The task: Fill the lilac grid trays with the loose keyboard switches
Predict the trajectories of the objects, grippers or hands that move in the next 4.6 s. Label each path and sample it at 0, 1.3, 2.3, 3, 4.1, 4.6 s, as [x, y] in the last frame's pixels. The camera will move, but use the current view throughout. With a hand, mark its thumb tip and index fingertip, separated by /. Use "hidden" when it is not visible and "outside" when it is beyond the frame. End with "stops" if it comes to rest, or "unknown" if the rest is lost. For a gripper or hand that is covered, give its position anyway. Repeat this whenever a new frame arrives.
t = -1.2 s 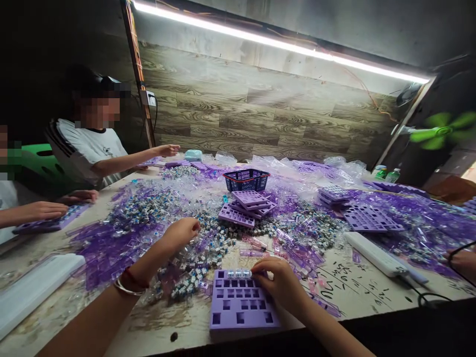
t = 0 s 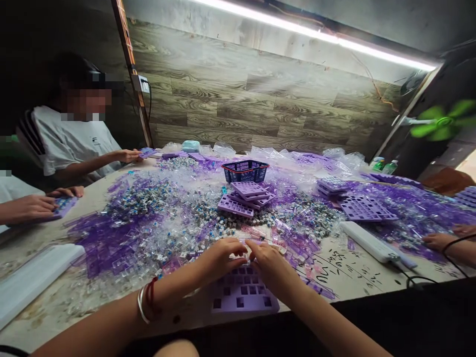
left hand: [246, 258]/[247, 259] [252, 265]/[257, 259] [252, 265]/[251, 265] [250, 267]/[248, 264] [190, 221]/[195, 219] [208, 228]/[214, 225]
right hand: [258, 260]/[243, 243] [258, 262]/[252, 262] [258, 261]/[252, 270] [235, 233]/[233, 232] [269, 272]/[259, 267] [266, 272]/[258, 273]

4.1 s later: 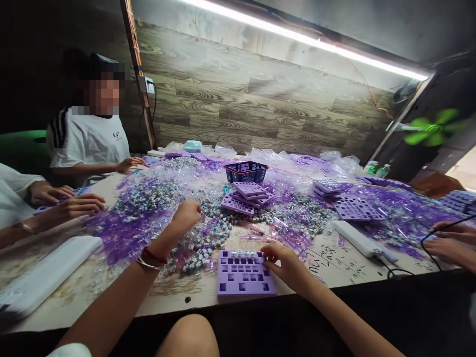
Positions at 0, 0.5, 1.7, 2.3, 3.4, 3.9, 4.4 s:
lilac grid tray: [245, 274] [245, 275] [246, 276] [246, 276] [251, 269] [252, 267] [256, 267]
left hand: [196, 217]/[201, 215] [213, 223]/[218, 221] [276, 248]/[278, 242] [267, 260]/[266, 253] [262, 254]/[258, 255] unknown
right hand: [268, 262]/[259, 258] [265, 262]/[258, 262] [274, 253]/[272, 248] [269, 258]/[265, 255] [263, 257]/[260, 255] [266, 256]/[262, 256] [266, 254]/[264, 253]

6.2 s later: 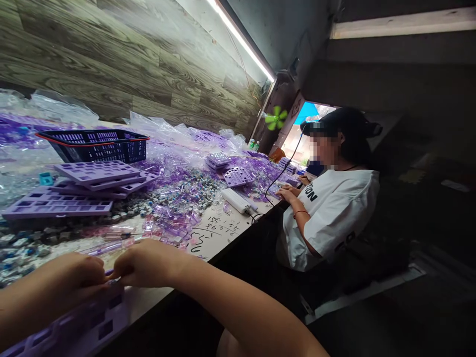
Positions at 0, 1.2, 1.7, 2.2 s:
lilac grid tray: [78, 325] outside [69, 340] [77, 319]
right hand: [115, 283]/[116, 283] [122, 287]/[112, 288] [100, 278]/[120, 290] [101, 266]/[104, 265]

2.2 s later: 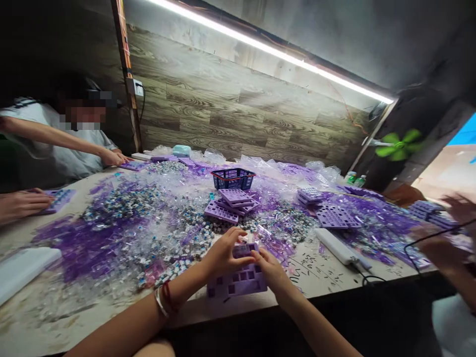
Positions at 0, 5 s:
lilac grid tray: [237, 275] [256, 295]

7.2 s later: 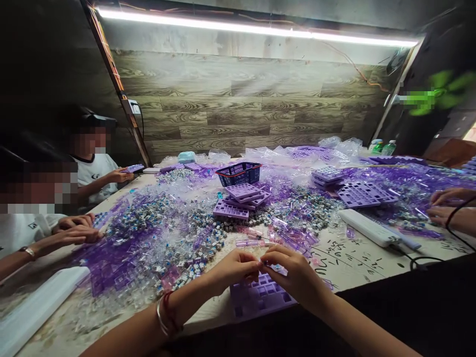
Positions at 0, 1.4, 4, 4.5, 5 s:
left hand: [269, 263]/[260, 276] [258, 269]/[260, 262] [259, 264]/[260, 260] stops
right hand: [265, 264]/[260, 265] [270, 265]/[270, 270] unknown

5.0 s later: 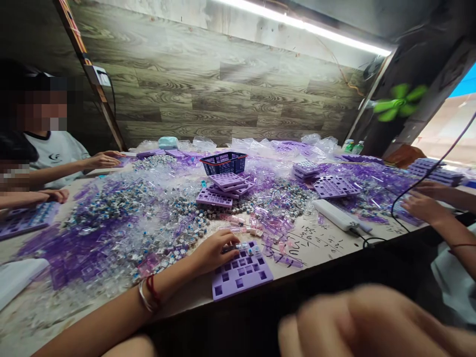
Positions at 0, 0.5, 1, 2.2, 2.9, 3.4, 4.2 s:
left hand: [238, 250]/[240, 246] [233, 249]/[237, 246] [236, 251]/[239, 249] [229, 250]/[231, 249] [229, 250]/[232, 248] [233, 250]/[235, 245] [245, 255]/[243, 253]
right hand: [410, 336]/[325, 321] [277, 221]/[272, 213] [271, 220]/[269, 218] [252, 250]/[248, 244] [247, 252]/[245, 249] [247, 251]/[244, 250] [243, 252]/[244, 260]

